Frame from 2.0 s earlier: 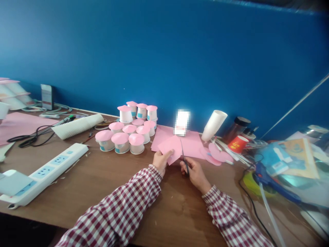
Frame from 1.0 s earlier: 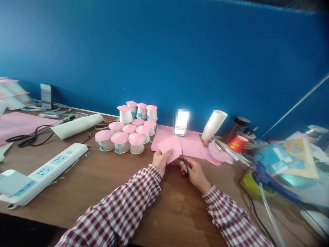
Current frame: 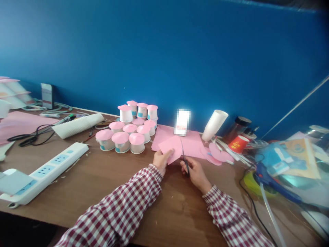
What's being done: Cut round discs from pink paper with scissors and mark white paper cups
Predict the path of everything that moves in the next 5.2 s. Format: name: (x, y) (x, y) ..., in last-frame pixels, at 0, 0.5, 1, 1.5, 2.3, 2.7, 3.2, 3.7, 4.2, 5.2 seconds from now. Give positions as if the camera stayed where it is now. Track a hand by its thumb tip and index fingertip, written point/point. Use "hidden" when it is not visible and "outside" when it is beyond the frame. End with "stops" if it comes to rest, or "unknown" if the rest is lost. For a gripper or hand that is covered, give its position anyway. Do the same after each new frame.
black-handled scissors: (185, 159) (185, 159) (185, 159) (184, 159) (195, 156) (193, 156) (191, 157) (192, 154) (191, 154) (189, 155)
small pink paper piece: (172, 148) (172, 148) (172, 148) (172, 148) (167, 145) (167, 144) (168, 144) (174, 146) (178, 146) (179, 145)
right hand: (181, 162)/(178, 158) (182, 162)/(178, 158) (182, 162)/(178, 158) (182, 162)/(178, 159) (190, 156)/(194, 160) (190, 155)/(192, 160) (188, 158)/(194, 164) (190, 157)/(193, 157) (190, 157)/(191, 149) (187, 157)/(187, 150)

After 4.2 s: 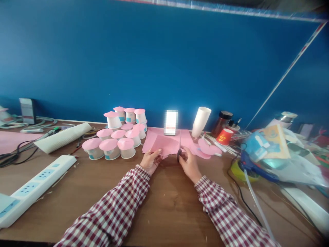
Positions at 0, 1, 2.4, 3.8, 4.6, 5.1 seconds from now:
left hand: (162, 149)/(160, 149) (165, 150)/(164, 149) (167, 150)/(166, 149) (168, 151)/(169, 149) (169, 152)/(169, 149) (166, 148)/(166, 149)

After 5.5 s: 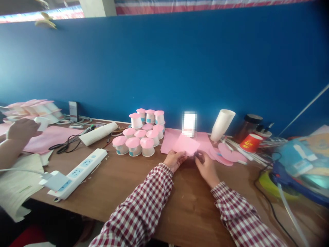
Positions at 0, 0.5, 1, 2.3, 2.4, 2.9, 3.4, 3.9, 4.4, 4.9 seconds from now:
right hand: (195, 156)/(196, 151) (194, 156)/(195, 151) (194, 157)/(195, 151) (193, 156)/(195, 152) (193, 156)/(194, 152) (189, 159)/(191, 153) stops

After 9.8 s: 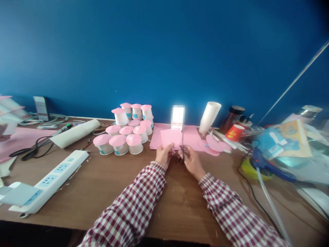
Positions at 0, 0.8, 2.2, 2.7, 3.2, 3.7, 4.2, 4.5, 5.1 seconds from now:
black-handled scissors: (183, 149) (183, 149) (182, 150) (182, 150) (186, 147) (177, 153) (178, 156) stops
small pink paper piece: (171, 139) (171, 139) (171, 139) (171, 139) (176, 149) hidden hidden hidden hidden
left hand: (174, 143)/(172, 144) (174, 143)/(171, 144) (173, 143)/(171, 144) (173, 142)/(171, 144) (174, 150)/(168, 147) (182, 155)/(182, 152) stops
right hand: (179, 152)/(180, 147) (179, 151)/(179, 148) (178, 152)/(178, 148) (179, 151)/(181, 146) (186, 152)/(187, 146) (181, 158)/(179, 152) (217, 148)/(214, 143) (225, 150)/(220, 147) (219, 159)/(219, 155)

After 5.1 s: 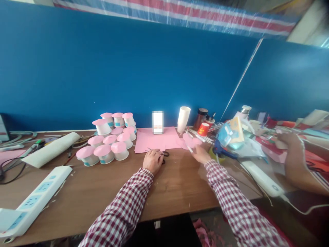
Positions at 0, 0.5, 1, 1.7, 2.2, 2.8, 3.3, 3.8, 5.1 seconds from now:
white marker pen: (191, 150) (167, 152) (161, 147) (161, 149) (161, 148) (158, 148) (163, 149) (164, 147) (186, 143)
blue marker cap: hidden (159, 144) (154, 143) (157, 146) (156, 145) (153, 142) (152, 143) (158, 146) hidden
left hand: (161, 156)/(163, 153) (160, 148)/(157, 140) (155, 143)/(155, 140) (154, 143)/(155, 143) (157, 144)/(159, 143) (152, 140)/(155, 142) (152, 142)/(153, 141) (157, 144)/(157, 142) (149, 157)/(150, 154)
right hand: (191, 152)/(192, 149) (170, 153)/(166, 152) (162, 148)/(160, 151) (161, 149)/(159, 153) (162, 149)/(160, 154) (160, 152)/(156, 152) (161, 151)/(160, 152) (162, 149)/(161, 151) (182, 143)/(184, 145)

